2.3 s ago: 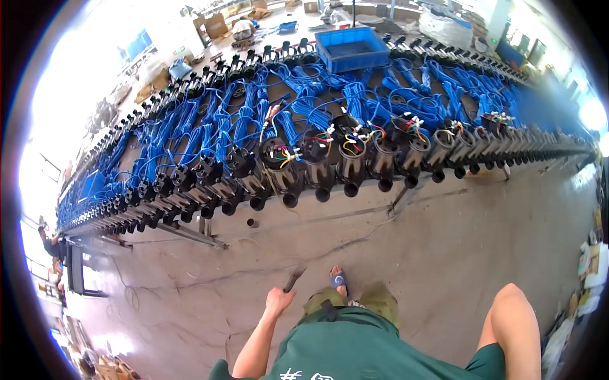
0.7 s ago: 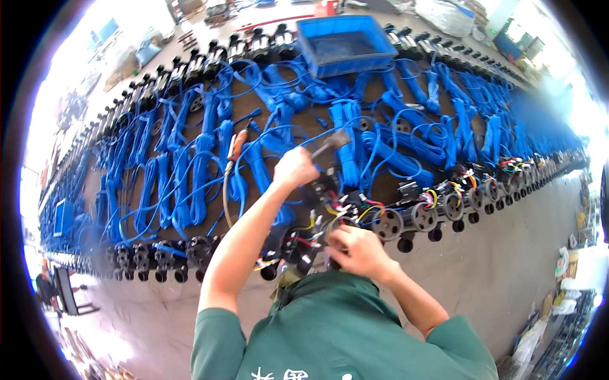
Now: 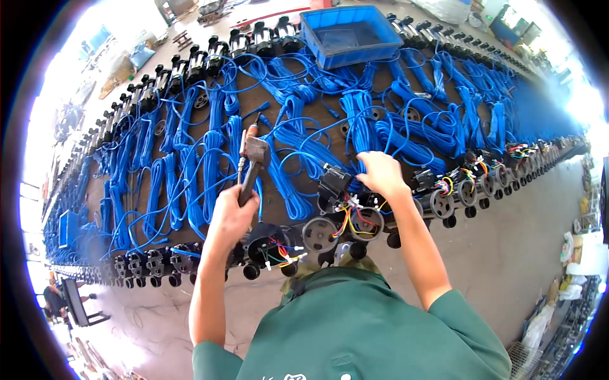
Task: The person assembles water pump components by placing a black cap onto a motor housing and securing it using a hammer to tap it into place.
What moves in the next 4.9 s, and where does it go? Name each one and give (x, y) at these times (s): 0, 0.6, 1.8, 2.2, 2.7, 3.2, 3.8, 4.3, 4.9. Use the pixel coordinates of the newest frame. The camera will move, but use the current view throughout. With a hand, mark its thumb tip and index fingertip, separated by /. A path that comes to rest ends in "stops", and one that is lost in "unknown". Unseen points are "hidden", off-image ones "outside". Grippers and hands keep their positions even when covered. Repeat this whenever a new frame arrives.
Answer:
metal hammer with dark handle: (254, 160) (423, 206) stops
black pump cap with blue cable: (266, 243) (283, 240) (282, 203) (287, 209) (297, 223) (295, 226) (290, 234) (280, 244) (276, 242)
cylindrical pump motor housing: (312, 230) (312, 230) (312, 230) hidden hidden hidden (342, 213) (330, 222) (316, 233)
left hand: (259, 199)/(254, 204) (290, 241)/(283, 225) (265, 218)/(259, 211) (283, 238)/(290, 228) (293, 243)/(282, 234) (293, 244)/(269, 224) (288, 252)/(274, 230) (296, 266)/(264, 236) (278, 243)/(269, 225)
right hand: (359, 174)/(361, 160) (420, 221)/(431, 217) (279, 170)/(249, 193) (267, 187)/(265, 202) (277, 206)/(284, 206) (276, 212)/(282, 206) (280, 220)/(283, 212) (266, 239)/(268, 230) (307, 222)/(302, 215)

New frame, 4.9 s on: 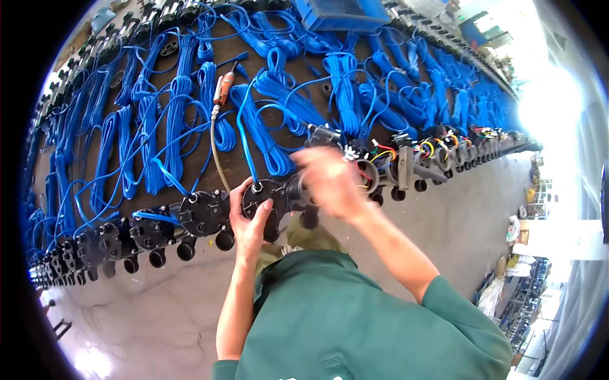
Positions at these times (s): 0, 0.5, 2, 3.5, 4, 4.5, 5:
metal hammer with dark handle: (409, 169) (412, 172) (340, 197) (290, 191) (337, 181) (273, 229) (295, 204)
black pump cap with blue cable: (262, 200) (265, 204) (274, 202) (272, 203) (275, 203) (278, 196) (266, 205)
cylindrical pump motor housing: (277, 201) (272, 220) hidden hidden hidden hidden hidden
left hand: (271, 199)/(256, 179) (268, 205)/(254, 182) (295, 225)/(257, 180) (292, 217)/(260, 181) (288, 216)/(259, 181) stops
right hand: (311, 173)/(305, 165) (425, 179)/(427, 171) (313, 229)/(308, 206) (292, 222)/(300, 214) (321, 208)/(320, 191) (278, 241)/(287, 223) (304, 221)/(314, 219)

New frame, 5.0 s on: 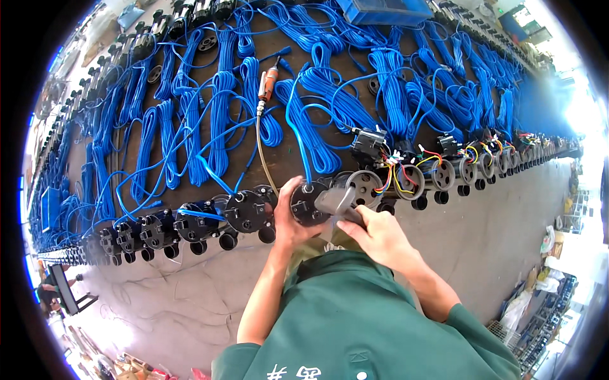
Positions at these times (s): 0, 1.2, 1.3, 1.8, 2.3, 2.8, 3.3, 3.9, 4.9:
metal hammer with dark handle: (338, 203) (359, 215) (355, 223) (379, 215) (386, 214) (410, 200) (397, 209) (347, 268) (346, 272)
black pump cap with blue cable: (309, 203) (301, 214) (295, 222) (307, 213) stops
left hand: (327, 216)/(297, 178) (322, 225)/(319, 220) (322, 223)/(319, 216) (327, 226)/(315, 211) (326, 226)/(317, 211) (328, 223)/(319, 211) (323, 231)/(315, 220) (324, 225)/(315, 214) (327, 227)/(311, 215)
right hand: (345, 222)/(355, 219) (366, 227)/(366, 237) (359, 232)/(362, 241) (374, 227)/(377, 237) (381, 225)/(381, 238) (394, 218)/(388, 232) (385, 224)/(389, 233) (351, 259)/(356, 252) (351, 267)/(352, 258)

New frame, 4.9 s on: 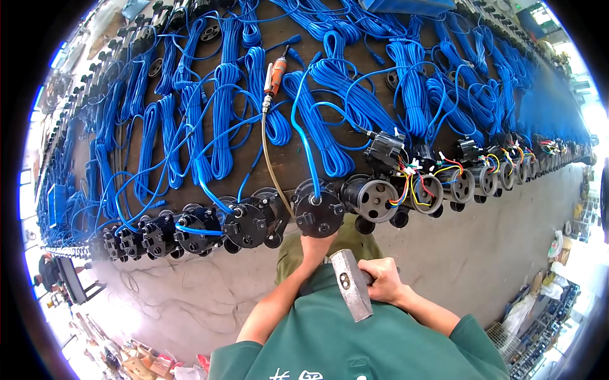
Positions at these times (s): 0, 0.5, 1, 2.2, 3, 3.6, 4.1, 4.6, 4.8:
metal hammer with dark handle: (353, 283) (381, 265) (465, 197) (476, 173) (476, 173) (476, 173) (476, 173) (468, 187) (474, 196)
black pump cap with blue cable: (385, 149) (385, 149) (385, 149) (387, 149) (392, 170) (388, 187) (374, 186) (367, 201) (366, 208)
cylindrical pump motor housing: (316, 191) (314, 192) (315, 206) stops
cylindrical pump motor housing: (372, 199) (372, 199) (372, 199) (372, 199) (371, 199) (371, 199) (375, 193) stops
left hand: (337, 229)/(321, 216) (334, 233)/(323, 223) (399, 202)/(383, 190) (396, 177)/(394, 181) (386, 202)/(363, 183) (374, 219)/(359, 207) (387, 197)/(357, 167) (376, 203)/(360, 181) (375, 205)/(359, 182)
right hand: (359, 279)/(361, 270) (385, 271)/(388, 264) (467, 211)/(479, 207) (384, 109)/(369, 144) (391, 134)/(387, 152) (387, 150)/(390, 156) (380, 172)/(376, 158) (481, 190)/(481, 176) (478, 207)/(482, 199)

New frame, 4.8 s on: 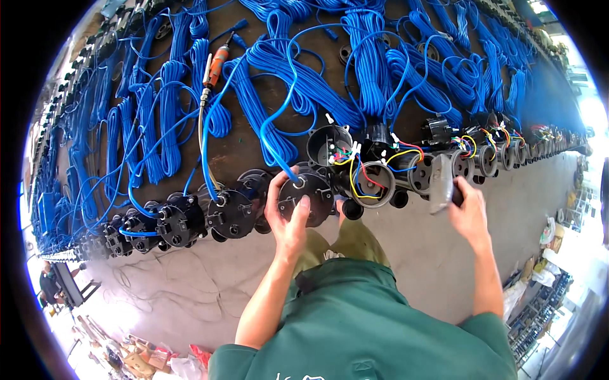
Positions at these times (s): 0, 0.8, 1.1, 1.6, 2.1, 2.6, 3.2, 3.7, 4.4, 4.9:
metal hammer with dark handle: (442, 184) (358, 227) (376, 216) (370, 207) (421, 188) (313, 203) (386, 217) (384, 210) (415, 205) (415, 202)
black pump cap with blue cable: (305, 199) (307, 199) (308, 197) (315, 191) (320, 188) (317, 187) (309, 188) (307, 197) (306, 199) (312, 188)
cylindrical pump motor housing: (318, 178) (317, 177) hidden hidden hidden hidden (314, 206) (306, 175) (304, 177) (308, 166)
left hand: (306, 198)/(291, 172) (308, 197)/(292, 174) (310, 197)/(295, 174) (340, 208)/(293, 165) (340, 202)/(299, 168) (339, 203)/(299, 167) (324, 218)/(286, 192) (324, 212)/(315, 196) (325, 211)/(313, 195) (330, 216)/(318, 202)
right hand: (446, 198)/(453, 189) (357, 243)/(365, 236) (368, 239)/(372, 228) (357, 244)/(355, 215) (364, 218)/(369, 197) (325, 221)/(340, 207) (379, 235)/(384, 229) (378, 230)/(385, 240) (403, 220)/(398, 227) (394, 225)/(398, 229)

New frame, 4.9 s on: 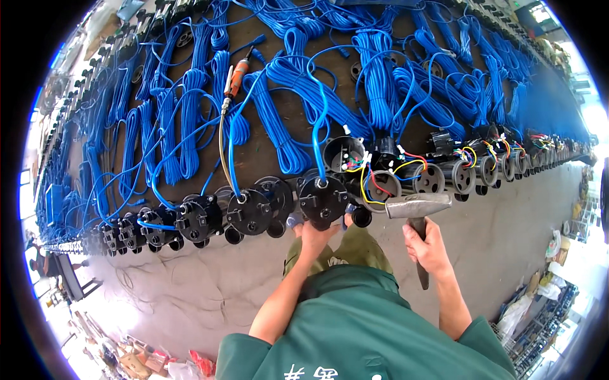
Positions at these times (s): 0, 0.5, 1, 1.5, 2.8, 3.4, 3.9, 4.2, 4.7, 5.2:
metal hammer with dark handle: (419, 209) (385, 224) (384, 228) (461, 191) (480, 173) stops
black pump cap with blue cable: (323, 199) (320, 202) (313, 206) (284, 195) hidden hidden hidden hidden hidden hidden
black pump cap with blue cable: (344, 156) (344, 156) (344, 156) (344, 156) (406, 147) (398, 158) (390, 168) (390, 169) (387, 187) (381, 191)
cylindrical pump motor housing: (319, 179) (315, 182) (313, 184) (311, 191) hidden hidden hidden hidden hidden hidden
left hand: (339, 225)/(328, 212) (339, 220)/(325, 211) (330, 223)/(317, 210) (315, 207)/(308, 208) (417, 189)/(389, 157) (399, 177)/(388, 169) (388, 185)/(357, 167) (386, 187)/(349, 165) (388, 210)/(358, 182) (372, 205)/(351, 176)
right hand: (400, 230)/(403, 235) (376, 243)/(382, 247) (375, 244)/(382, 251) (466, 205)/(475, 193) (403, 117)/(387, 123) (405, 129)/(394, 130) (389, 132)/(382, 134) (394, 133)/(388, 135) (397, 150)/(390, 151) (381, 172)/(376, 167)

